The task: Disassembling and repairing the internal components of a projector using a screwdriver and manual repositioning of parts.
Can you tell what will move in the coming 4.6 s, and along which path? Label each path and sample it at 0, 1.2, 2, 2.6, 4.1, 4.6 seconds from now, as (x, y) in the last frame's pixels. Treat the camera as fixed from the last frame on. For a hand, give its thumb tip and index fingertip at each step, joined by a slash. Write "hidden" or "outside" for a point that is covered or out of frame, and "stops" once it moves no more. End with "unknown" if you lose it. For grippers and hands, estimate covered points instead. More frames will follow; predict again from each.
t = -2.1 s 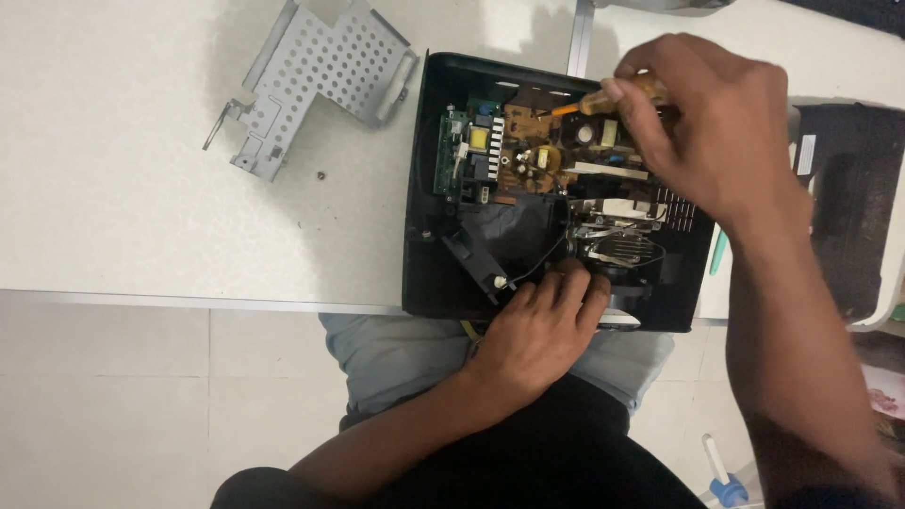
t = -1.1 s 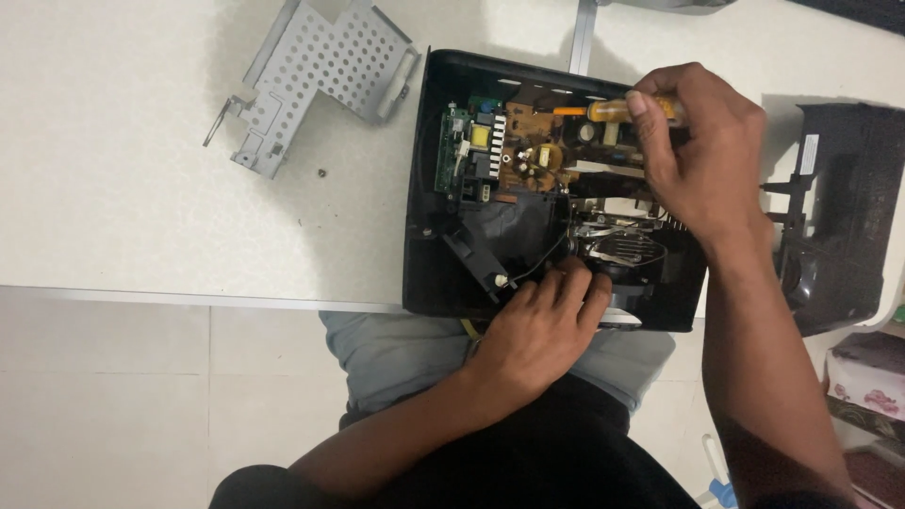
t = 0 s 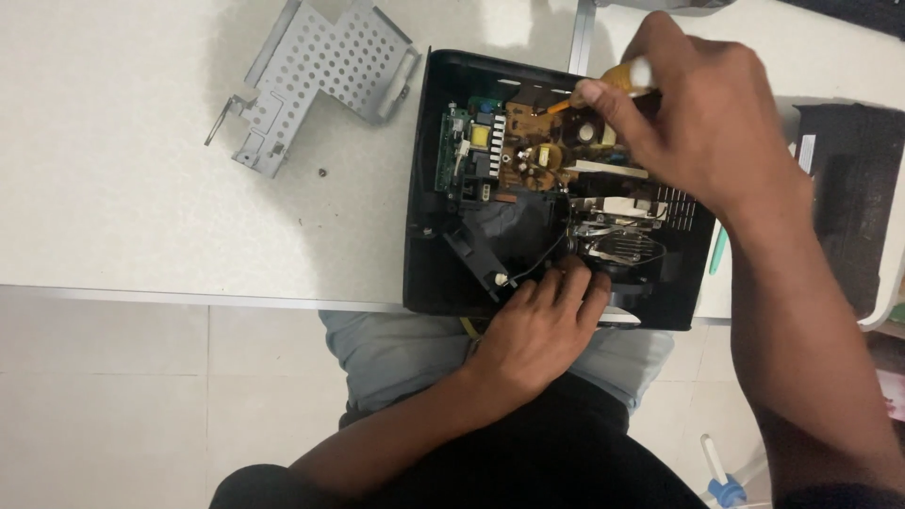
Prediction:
orange and yellow screwdriver: (605, 86) (672, 114) (767, 263) (785, 308) (716, 179) (622, 110)
small screw: hidden hidden (667, 257) (663, 298) hidden hidden
left hand: (591, 287)/(595, 275) (616, 356)/(607, 282) (658, 269)/(656, 240) (662, 301)/(660, 288) (578, 285)/(572, 260) (580, 283)/(565, 262)
right hand: (586, 90)/(632, 65) (714, 95)/(716, 99) (823, 266)/(806, 260) (855, 319)/(832, 300) (745, 173)/(766, 174) (631, 85)/(656, 92)

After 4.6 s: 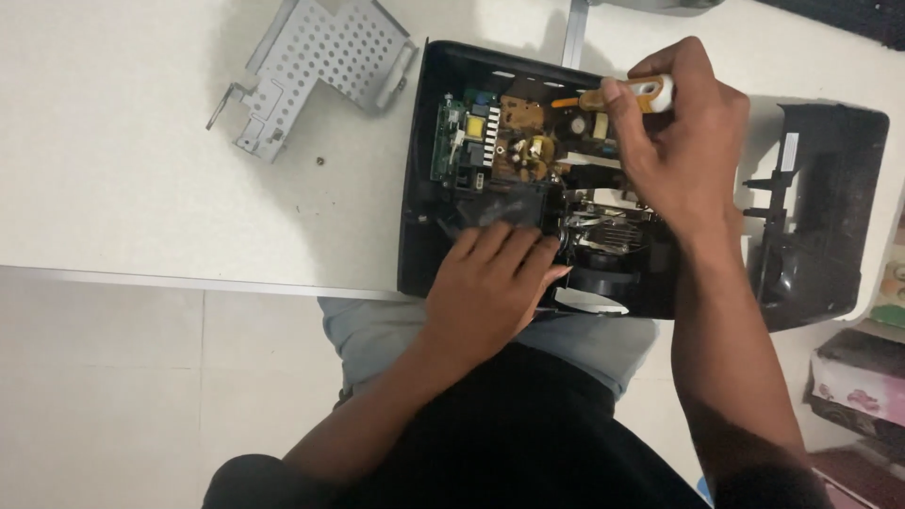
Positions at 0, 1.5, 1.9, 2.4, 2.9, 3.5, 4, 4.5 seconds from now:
orange and yellow screwdriver: (605, 98) (585, 76) (589, 81) (636, 89) (717, 181) (757, 224) (751, 226) (739, 234)
small screw: hidden hidden hidden hidden (602, 193) (613, 229) (608, 229) (596, 228)
left hand: (566, 265)/(551, 245) (564, 263)/(548, 243) (569, 266)/(549, 242) (558, 248)/(550, 227) (592, 209)/(592, 183) (595, 235)/(606, 216) (589, 238)/(598, 216) (583, 235)/(590, 216)
right hand: (614, 74)/(637, 81) (565, 68)/(604, 52) (580, 70)/(605, 61) (655, 54)/(670, 61) (780, 149)/(767, 169) (835, 201)/(822, 210) (822, 200)/(817, 212) (781, 227)/(796, 215)

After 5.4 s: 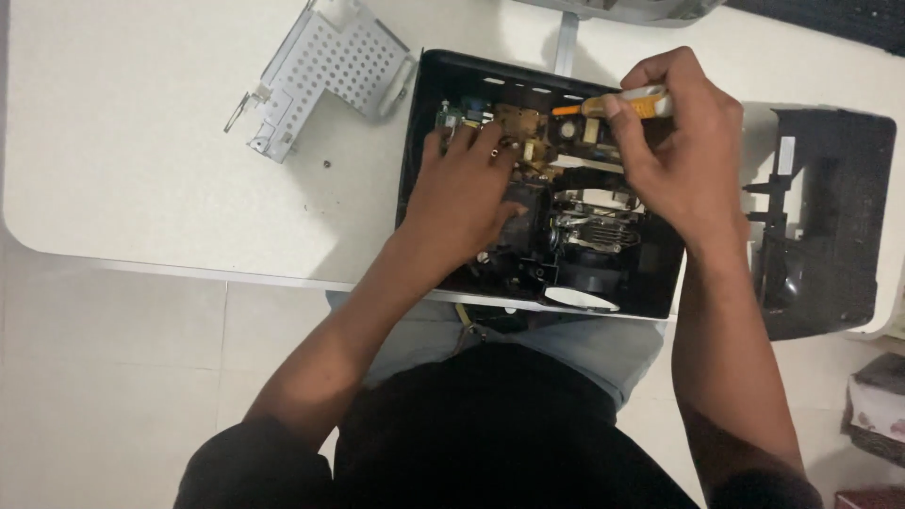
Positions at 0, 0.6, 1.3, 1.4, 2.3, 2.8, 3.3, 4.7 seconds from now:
orange and yellow screwdriver: (608, 106) (584, 94) (577, 95) (578, 95) (574, 94) (570, 95) (567, 89) (565, 85)
left hand: (517, 210)/(508, 155) (512, 190)/(505, 193) (512, 189)/(505, 183) (511, 195)/(511, 182) (508, 192)/(516, 176) (511, 192)/(518, 175) (506, 190)/(514, 176) (533, 221)/(522, 146)
right hand: (609, 94)/(632, 93) (583, 83)/(601, 79) (579, 85)/(597, 78) (578, 83)/(597, 79) (573, 82)/(593, 81) (569, 87)/(587, 82) (577, 99)/(580, 70) (567, 86)/(577, 54)

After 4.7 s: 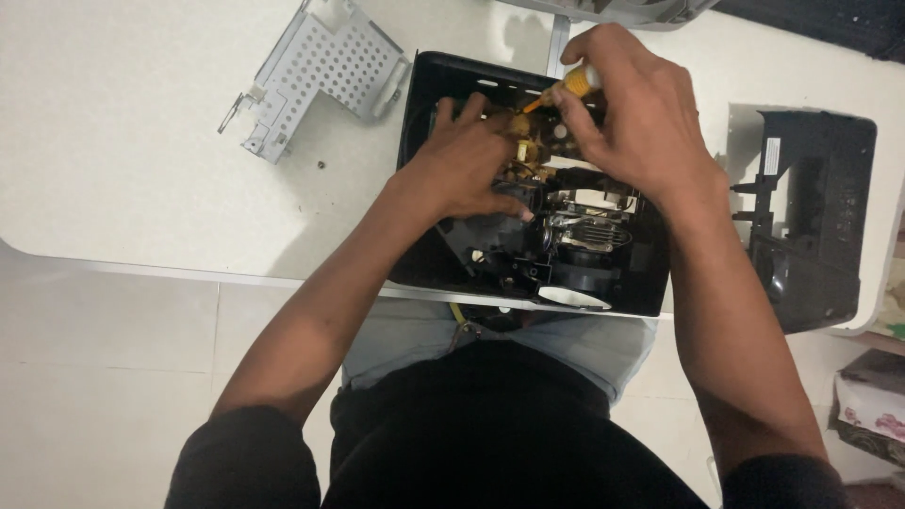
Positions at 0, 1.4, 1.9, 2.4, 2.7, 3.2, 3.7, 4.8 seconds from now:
orange and yellow screwdriver: (560, 89) (537, 87) (543, 92) (551, 83) (548, 83) (551, 85) (551, 83) (557, 89)
left hand: (529, 222)/(517, 148) (524, 220)/(496, 173) (525, 221)/(495, 179) (524, 218)/(494, 177) (525, 219)/(497, 174) (526, 217)/(493, 178) (525, 218)/(491, 181) (522, 219)/(502, 171)
right hand: (562, 90)/(572, 59) (556, 105)/(547, 46) (532, 66)/(585, 53) (519, 86)/(582, 19) (520, 88)/(577, 16) (557, 104)/(565, 52) (519, 71)/(601, 50) (529, 91)/(603, 69)

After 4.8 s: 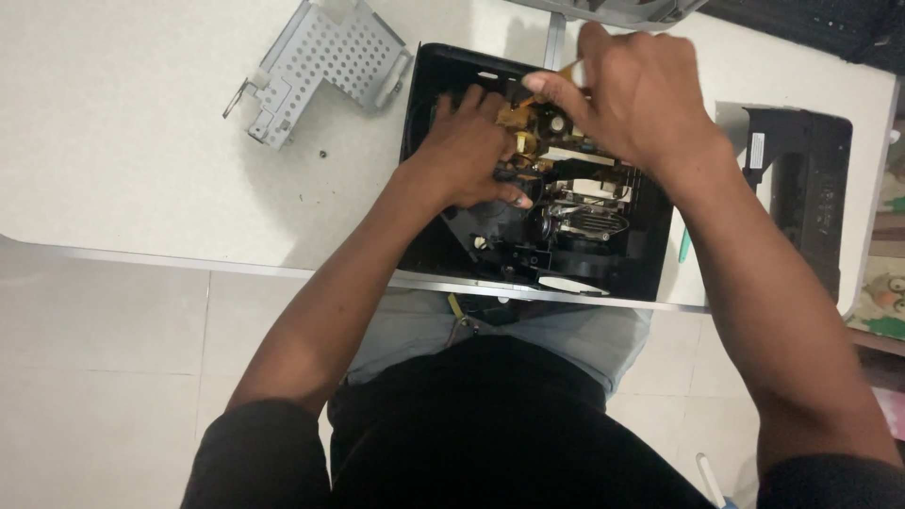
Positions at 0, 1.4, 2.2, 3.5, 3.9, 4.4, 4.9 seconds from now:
orange and yellow screwdriver: (560, 79) (596, 53) (736, 220) (717, 223) (712, 254) stops
open black projector: (534, 173) (536, 176) (543, 188) (550, 186) (545, 204) stops
left hand: (523, 208)/(503, 163) (521, 203)/(505, 157) (441, 170)/(406, 131) (430, 188)/(423, 159) (411, 215)/(405, 175) (411, 220)/(405, 175) (420, 219)/(412, 173)
right hand: (534, 80)/(603, 61) (595, 40)/(653, 66) (708, 233)/(723, 225) (670, 232)/(711, 223) (667, 250)/(710, 239) (666, 255)/(706, 246) (669, 261)/(708, 253)

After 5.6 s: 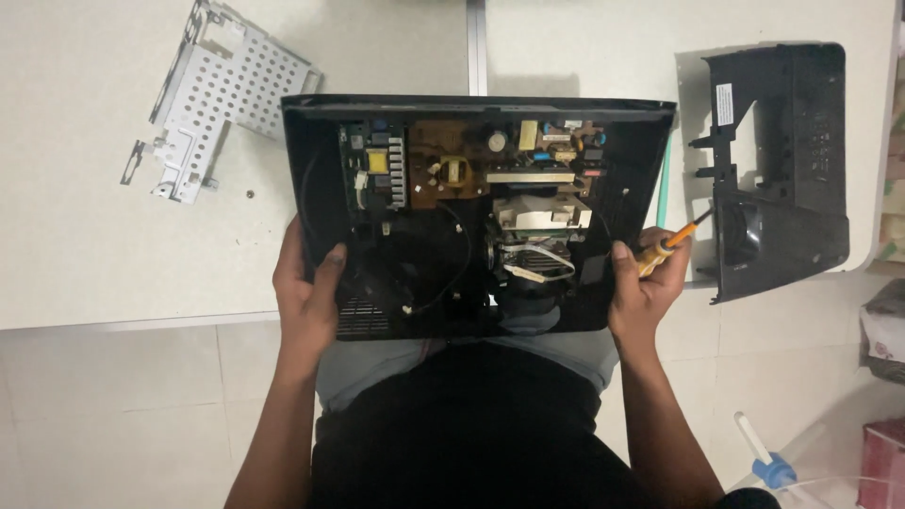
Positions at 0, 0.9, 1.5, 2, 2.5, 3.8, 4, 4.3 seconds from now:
orange and yellow screwdriver: (663, 249) (658, 198) (670, 200) (663, 230) (654, 232) stops
open black projector: (474, 215) (471, 194) (472, 184) (487, 170) (484, 172) (470, 176) stops
perforated metal shield: (226, 96) (226, 96) (226, 96) (226, 96) (213, 97) (205, 98) (201, 104) (146, 81)
left hand: (334, 244)/(317, 197) (342, 218)/(336, 182) (280, 212)/(303, 184) (178, 237)/(146, 237) (136, 171)/(125, 151) (142, 174)/(145, 171) (117, 174)/(131, 169) (60, 179)/(69, 165)
right hand: (622, 242)/(648, 245) (611, 209)/(638, 208) (634, 200)/(649, 214) (624, 230)/(641, 245) (620, 240)/(635, 246) (620, 239)/(634, 249) (619, 238)/(635, 243) (618, 240)/(634, 252)

